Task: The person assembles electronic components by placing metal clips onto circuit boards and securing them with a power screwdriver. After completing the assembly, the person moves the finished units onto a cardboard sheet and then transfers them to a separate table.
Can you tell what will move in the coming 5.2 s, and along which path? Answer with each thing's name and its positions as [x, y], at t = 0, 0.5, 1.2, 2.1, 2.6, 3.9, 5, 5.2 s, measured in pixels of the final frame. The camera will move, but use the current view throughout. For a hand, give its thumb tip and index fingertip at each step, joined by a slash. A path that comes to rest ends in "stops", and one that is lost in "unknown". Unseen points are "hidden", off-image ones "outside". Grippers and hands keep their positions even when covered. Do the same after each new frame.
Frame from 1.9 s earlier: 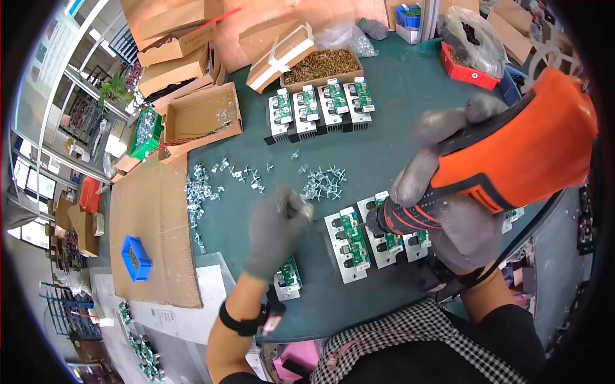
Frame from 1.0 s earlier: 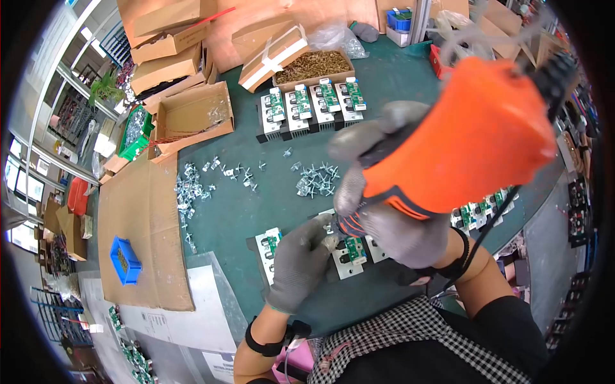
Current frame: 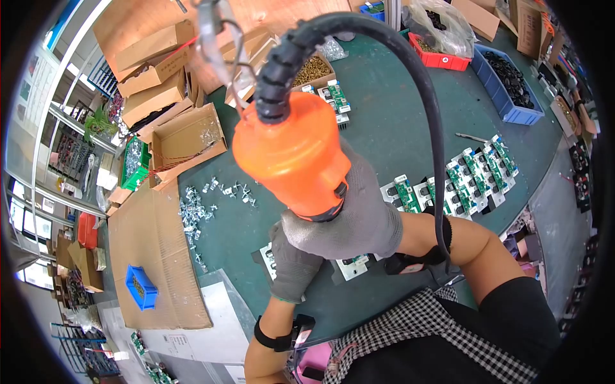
orange power screwdriver: [298, 161] [368, 107] [488, 149] [419, 189] [331, 198] [496, 117] [533, 98] [543, 102]
small metal clip with screw: hidden hidden [314, 229] [340, 255] hidden hidden hidden hidden
left hand: [324, 234]/[313, 216] [311, 227]/[305, 215] [308, 229]/[317, 225] [338, 262]/[334, 248] [342, 263]/[329, 244] [304, 219]/[290, 207] [427, 199]/[424, 186] [427, 191]/[421, 183]
right hand: [285, 219]/[274, 159] [301, 193]/[294, 128] [390, 186]/[394, 141] [351, 231]/[354, 176] [312, 259]/[300, 204] [438, 159]/[457, 80] [515, 115]/[501, 48] [528, 119]/[513, 57]

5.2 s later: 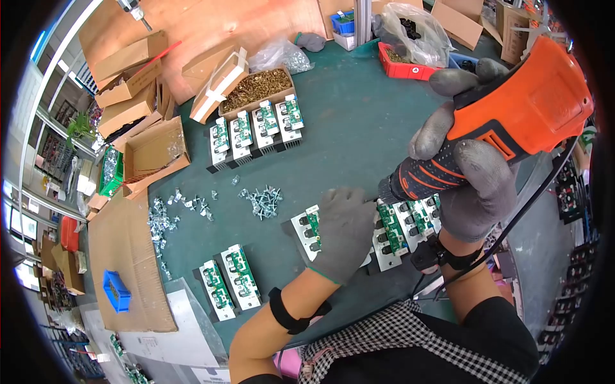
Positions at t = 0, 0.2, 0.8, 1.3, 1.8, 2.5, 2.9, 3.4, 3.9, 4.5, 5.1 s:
orange power screwdriver: [500, 123] [497, 139] [429, 171] [412, 165] [382, 134] [278, 137] [260, 148] [275, 137] [275, 138] [271, 138] [287, 142]
small metal clip with screw: hidden [335, 210] [304, 236] [296, 239] [297, 230] hidden hidden hidden hidden hidden hidden
left hand: [373, 213]/[368, 205] [335, 217]/[334, 215] [296, 235]/[313, 237] [288, 237]/[304, 236] [292, 233]/[299, 229] [302, 236]/[294, 224] [312, 235]/[301, 219] [323, 238]/[316, 217] [320, 239]/[313, 220] [303, 240]/[292, 225] [303, 239]/[294, 229]
right hand: [469, 148]/[463, 65] [478, 163]/[455, 75] [376, 234]/[382, 86] [321, 228]/[349, 101] [301, 192]/[309, 107] [260, 203]/[250, 144] [253, 207]/[248, 136] [265, 201]/[263, 138] [259, 204]/[258, 137] [253, 204]/[250, 151] [254, 201]/[250, 151]

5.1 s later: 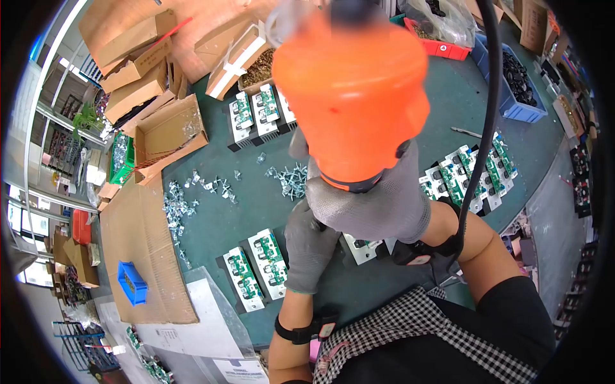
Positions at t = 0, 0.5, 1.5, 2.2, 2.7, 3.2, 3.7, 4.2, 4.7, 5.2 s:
orange power screwdriver: [352, 110] [400, 82] [546, 179] [527, 204] [464, 178] [404, 176] [353, 177] [515, 102] [534, 118] [542, 119]
heat sink with green circuit board: [359, 240] [359, 240] [359, 240] [359, 240] [359, 240] [357, 235] [355, 230] [353, 226] [299, 251] [299, 251]
small metal clip with screw: hidden hidden [329, 215] [341, 237] [352, 236] hidden hidden hidden hidden hidden
left hand: [341, 221]/[331, 211] [323, 214]/[320, 204] [325, 225]/[323, 212] [342, 252]/[340, 231] [346, 250]/[342, 230] [353, 246]/[343, 231] [351, 248]/[334, 228] [380, 263]/[367, 211] [296, 199]/[290, 189] [325, 187]/[324, 182]
right hand: [307, 181]/[306, 119] [328, 170]/[315, 87] [457, 223]/[441, 202] [432, 261]/[457, 201] [380, 233]/[404, 165] [354, 243]/[360, 179] [328, 247]/[324, 191] [433, 186]/[429, 55] [483, 162]/[489, 72] [485, 164]/[499, 78]

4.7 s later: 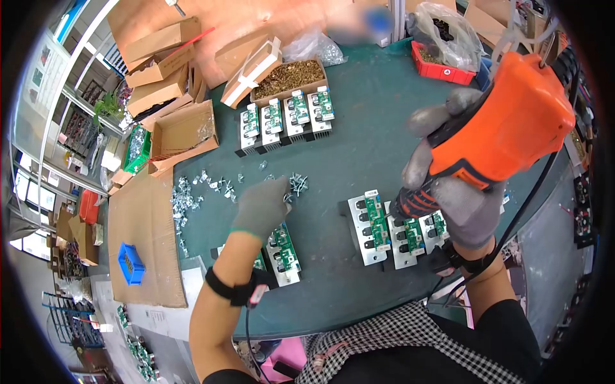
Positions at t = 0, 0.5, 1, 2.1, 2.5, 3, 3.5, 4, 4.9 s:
orange power screwdriver: [488, 134] [501, 136] [528, 166] [407, 115] [369, 114] [388, 112] [391, 114] [379, 112] [474, 123]
left hand: [288, 204]/[284, 195] [315, 197]/[316, 192] [339, 223]/[338, 207] [359, 219]/[352, 207] [362, 225]/[355, 205] [365, 226]/[366, 200] [359, 224]/[351, 208] [355, 223]/[341, 205] [313, 197]/[304, 191]
right hand: [427, 177]/[444, 94] [432, 179]/[454, 99] [484, 198]/[487, 117] [360, 167]/[371, 109] [346, 177]/[358, 107] [357, 174]/[371, 106] [358, 166]/[367, 121] [355, 169]/[368, 112] [406, 171]/[418, 91]

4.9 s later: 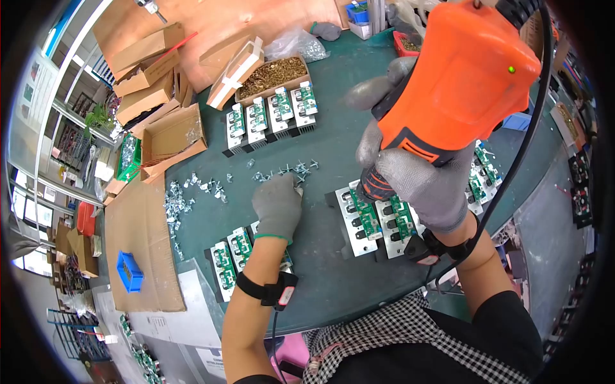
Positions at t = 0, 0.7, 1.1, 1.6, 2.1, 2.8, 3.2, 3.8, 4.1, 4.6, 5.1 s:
orange power screwdriver: [447, 96] [484, 156] [461, 152] [407, 135] [385, 155] [496, 124] [505, 119] [506, 114] [526, 124] [526, 131] [507, 131]
heat sink with green circuit board: [359, 219] [359, 219] [359, 219] [359, 219] [361, 218] [363, 218] [329, 233] [299, 240] stops
left hand: [300, 191]/[292, 186] [349, 232]/[342, 213] [355, 236]/[349, 218] [353, 237]/[347, 227] [353, 237]/[345, 224] [382, 233]/[351, 188] [349, 258]/[346, 210] [334, 185]/[325, 181] [382, 193]/[382, 202] [382, 204]/[381, 208] [382, 195]/[379, 203]
right hand: [382, 152]/[385, 69] [404, 204]/[434, 103] [385, 203]/[397, 135] [356, 197]/[364, 134] [342, 208]/[344, 151] [433, 161]/[443, 82] [453, 156]/[463, 85] [460, 150]/[470, 83] [472, 153]/[486, 86] [464, 161]/[489, 94] [431, 168]/[460, 107]

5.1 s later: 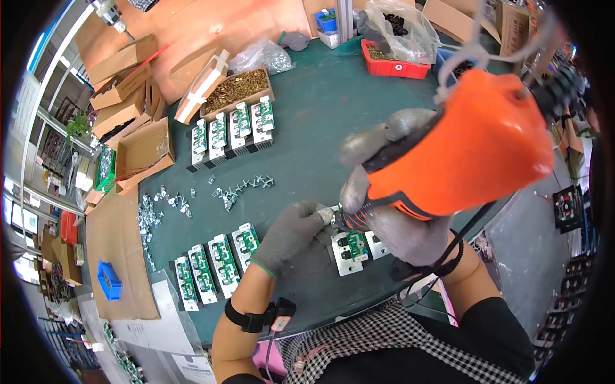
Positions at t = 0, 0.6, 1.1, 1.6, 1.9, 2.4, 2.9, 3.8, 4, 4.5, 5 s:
orange power screwdriver: [450, 158] [347, 126] [331, 134] [435, 104] [449, 125] [492, 162] [490, 191] [443, 231] [437, 209] [422, 205] [388, 187]
small metal clip with screw: hidden hidden hidden hidden hidden [316, 204] [327, 237] [324, 247] [308, 236] [339, 252] hidden
left hand: [329, 215]/[328, 222] [330, 234]/[317, 214] [328, 234]/[319, 213] [250, 196]/[247, 181] [267, 191]/[266, 181] [312, 205]/[320, 203] [320, 240]/[333, 231] [316, 251]/[320, 238] [308, 244]/[307, 229] [339, 258]/[336, 241] [340, 258]/[328, 246]
right hand: [356, 199]/[378, 136] [318, 186]/[323, 133] [315, 194]/[322, 136] [354, 176]/[358, 84] [373, 189]/[388, 107] [425, 201]/[446, 98] [441, 236]/[453, 121] [408, 266]/[415, 143] [366, 256]/[395, 152] [345, 246]/[350, 188] [332, 248]/[341, 184]

